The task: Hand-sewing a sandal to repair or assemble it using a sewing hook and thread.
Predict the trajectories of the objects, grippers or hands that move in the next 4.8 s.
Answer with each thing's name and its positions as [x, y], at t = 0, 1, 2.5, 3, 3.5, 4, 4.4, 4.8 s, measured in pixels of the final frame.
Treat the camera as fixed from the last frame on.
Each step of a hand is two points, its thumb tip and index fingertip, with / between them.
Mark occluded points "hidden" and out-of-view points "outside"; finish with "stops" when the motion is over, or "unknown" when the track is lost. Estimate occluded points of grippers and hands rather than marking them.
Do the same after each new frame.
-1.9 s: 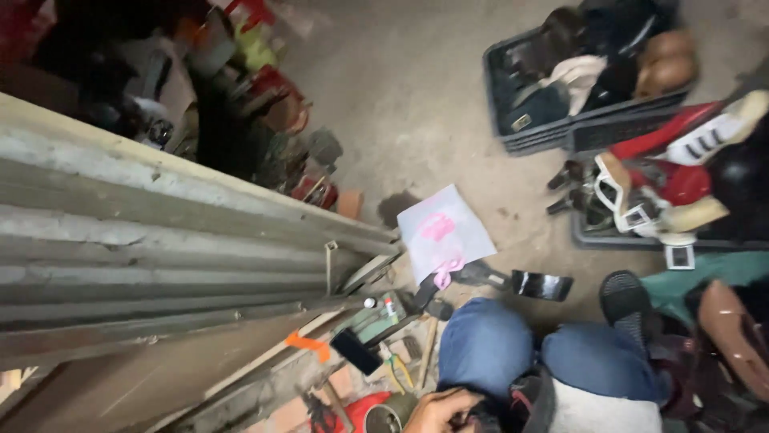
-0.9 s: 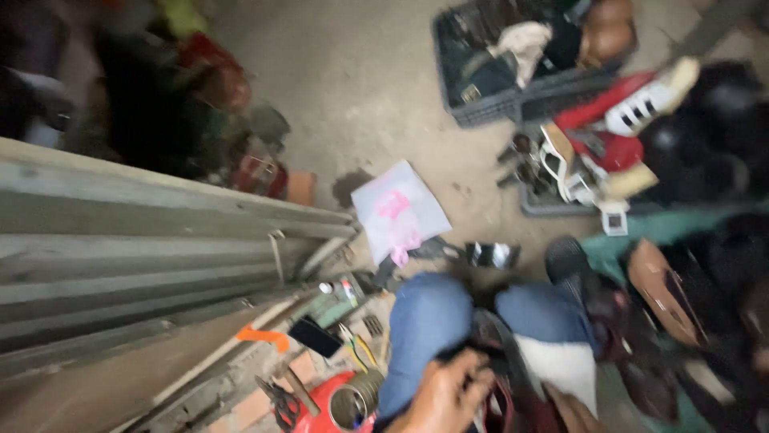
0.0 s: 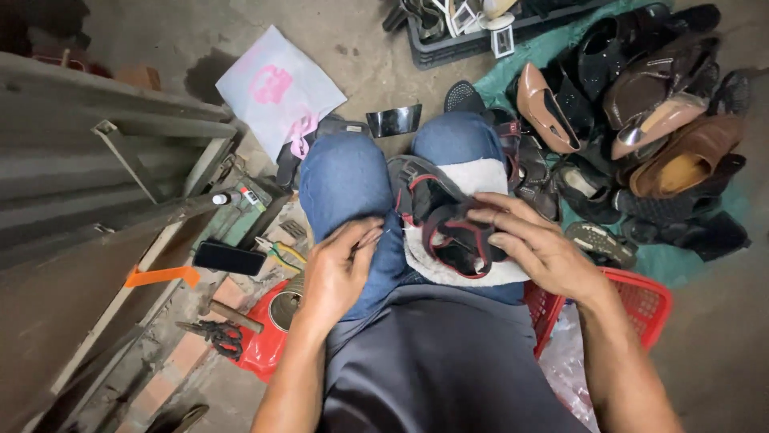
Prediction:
black and red sandal: [440, 216] [437, 219] [425, 234] [431, 236] [442, 236] [449, 233] [458, 217] [461, 220]
metal sewing hook: [364, 241] [414, 193] [397, 210] [402, 219] [423, 234] [416, 226] [423, 218] [441, 208]
left hand: [372, 237]/[386, 222] [408, 203]/[417, 192] [403, 221]/[397, 211] [393, 228]/[407, 215] [409, 233]/[423, 218] [413, 234]/[422, 224] [404, 256]/[414, 230] [421, 239]/[441, 220]
right hand: [495, 236]/[471, 213] [477, 246]/[454, 234] [451, 212]/[450, 193] [459, 310]/[455, 214] [464, 305]/[504, 285] [477, 272]/[491, 250] [515, 221]/[509, 225] [517, 223]/[511, 224]

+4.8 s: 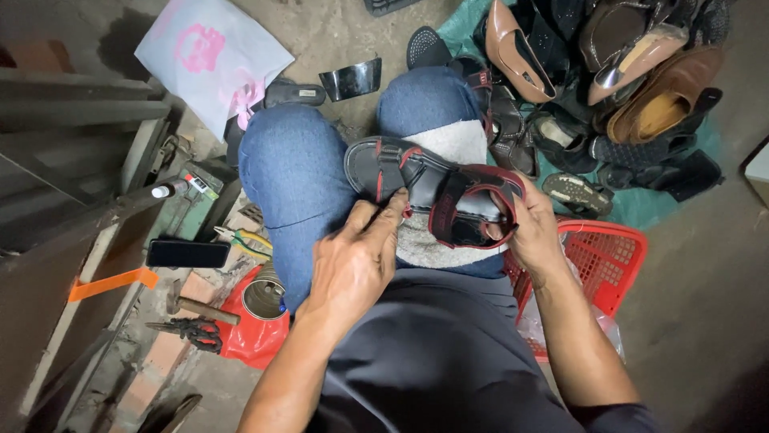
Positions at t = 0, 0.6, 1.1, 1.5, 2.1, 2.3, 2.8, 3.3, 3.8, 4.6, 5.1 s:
black and red sandal: [435, 192] [434, 195] [401, 230] [383, 228] [340, 235] [341, 237] [362, 238] [365, 230] [360, 236] [372, 230] [405, 222]
metal sewing hook: [408, 186] [413, 184] [389, 200] hidden hidden hidden hidden hidden [343, 208] [279, 236] [321, 246]
thin black thread: [298, 223] [298, 223] [343, 211] [384, 200] [430, 188] [483, 187] [455, 189] [424, 190] [390, 191] [330, 215] hidden
left hand: [389, 224]/[410, 200] [391, 222]/[414, 196] [354, 226]/[379, 202] [363, 202]/[387, 187] [334, 209]/[346, 203] [336, 209]/[352, 202] [359, 204]/[371, 208] [363, 194]/[366, 201] [355, 219]/[326, 228] [325, 229]/[299, 238] [355, 244]/[341, 232]
right hand: [495, 191]/[490, 192] [496, 188]/[486, 192] [412, 280]/[431, 211] [394, 290]/[411, 213] [474, 190]/[482, 173] [409, 200]/[406, 195] [427, 270]/[421, 272] [410, 207]/[395, 180] [417, 196]/[401, 170] [467, 225]/[450, 226] [433, 272]/[418, 214]

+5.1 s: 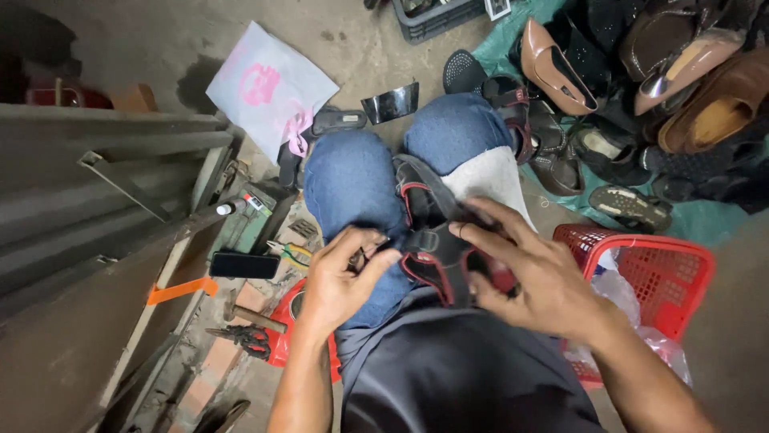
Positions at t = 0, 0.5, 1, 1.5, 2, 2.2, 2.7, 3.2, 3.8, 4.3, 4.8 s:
black and red sandal: [442, 235] [442, 228] [441, 226] [440, 224] [425, 231] [428, 228] [435, 226] [407, 232] [430, 229] [442, 228] [535, 190]
metal sewing hook: [364, 256] [423, 214] [421, 213] [308, 237] [205, 259] hidden hidden hidden hidden [420, 232] [439, 183]
thin black thread: hidden hidden hidden hidden [349, 226] [455, 208] [492, 192] hidden hidden [343, 226] hidden
left hand: [396, 254]/[382, 244] [428, 216]/[426, 206] [414, 216]/[403, 207] [348, 267]/[345, 271] [222, 266]/[215, 268] [361, 228]/[360, 220] [393, 227]/[415, 218] [366, 212]/[384, 202] [391, 238]/[418, 225] [404, 239]/[434, 220] [398, 194]/[397, 162]
right hand: [469, 281]/[455, 225] [487, 265]/[451, 238] [488, 264]/[453, 231] [485, 254]/[455, 220] [462, 286]/[466, 204] [480, 236]/[495, 224] [567, 191]/[585, 194] [440, 217]/[446, 211] [457, 324]/[474, 240] [467, 307]/[513, 299] [626, 241]/[595, 209]

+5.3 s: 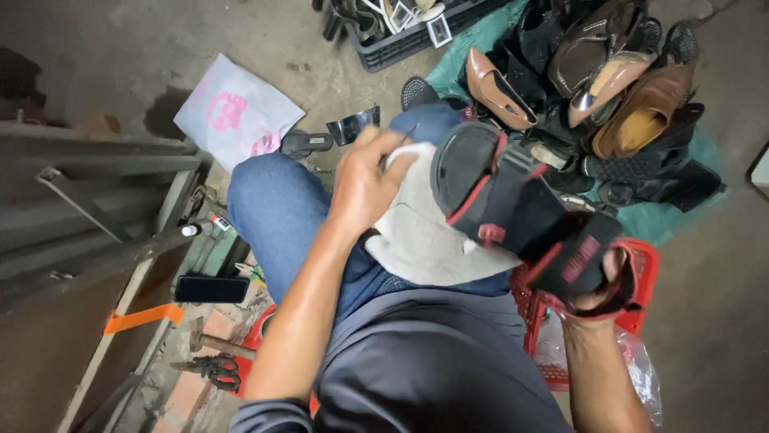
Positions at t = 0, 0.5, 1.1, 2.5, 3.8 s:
black and red sandal: [529, 216] [459, 220] [448, 216] [453, 216] [372, 231]
metal sewing hook: [408, 132] [350, 175] [271, 233] [445, 200] [383, 199]
white towel cloth: [427, 223] [430, 148] stops
left hand: [414, 154]/[411, 145] [364, 148]/[356, 129] [292, 259]/[279, 237] [426, 238]/[440, 206] [331, 223]/[361, 202]
right hand: [554, 265]/[566, 226] [532, 220]/[508, 231] [508, 216]/[495, 197] [507, 220]/[500, 198] [380, 292]/[404, 206]

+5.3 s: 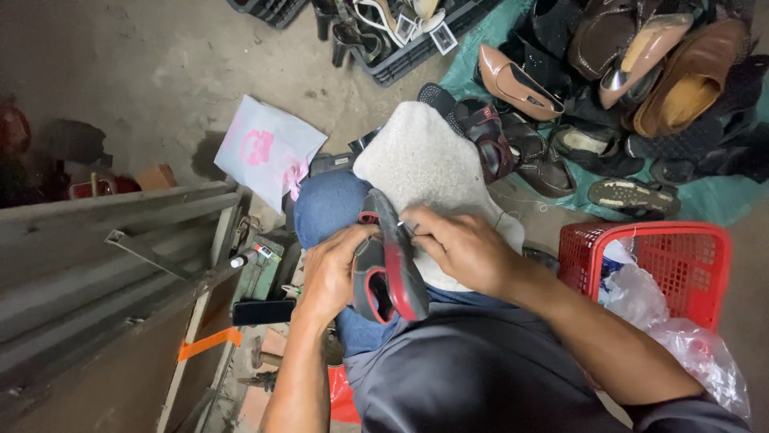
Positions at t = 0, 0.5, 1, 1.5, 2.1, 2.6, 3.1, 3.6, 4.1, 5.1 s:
black and red sandal: [389, 259] [390, 273] [363, 289] [399, 267] [424, 243] [429, 243] [427, 244] [416, 242] [399, 256] [413, 246]
metal sewing hook: [398, 225] [369, 254] [310, 291] [320, 288] [336, 282] [398, 245] [409, 232] [311, 273] [225, 309] hidden
thin black thread: hidden [412, 236] hidden hidden hidden hidden hidden hidden [347, 259] [446, 210]
left hand: [375, 242]/[383, 235] [369, 263]/[369, 271] [319, 293]/[316, 305] [376, 271]/[361, 277] [366, 267]/[365, 257] [411, 239]/[414, 232] [408, 238]/[396, 250] [377, 256]/[388, 254] [242, 311]/[237, 306] [383, 267]/[402, 237]
right hand: [417, 236]/[411, 226] [431, 239]/[414, 218] [414, 249]/[395, 242] [515, 264]/[502, 276] [485, 253]/[446, 241] [484, 261]/[439, 253] [479, 272]/[436, 260] [454, 272]/[421, 256] [460, 249]/[472, 223] [527, 205]/[537, 231]

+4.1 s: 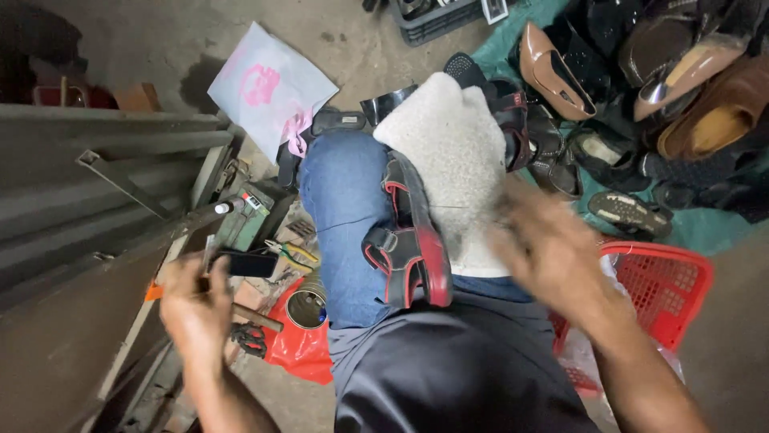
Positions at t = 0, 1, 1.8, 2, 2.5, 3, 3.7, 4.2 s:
black and red sandal: [411, 235] [428, 226] [438, 223] [441, 221] [458, 218] [458, 218] [455, 220] [435, 231]
metal sewing hook: [208, 256] hidden hidden hidden [392, 219] [446, 219] [449, 212] [419, 221]
thin black thread: [342, 224] [471, 195] [330, 231] [330, 231] [330, 231] [330, 231] [330, 231] hidden
left hand: [226, 261]/[221, 255] [392, 243]/[419, 214] [408, 241]/[434, 211] [411, 235]/[434, 207] [378, 254]/[390, 221] [423, 249]/[441, 234] [423, 245]/[444, 227] [383, 245]/[404, 227]
right hand: [481, 239]/[495, 214] [558, 206]/[559, 235] [461, 293]/[488, 267] [464, 285]/[484, 267] [518, 232]/[513, 235] [508, 230]/[509, 232] [510, 240]/[513, 232] [447, 281]/[461, 225]

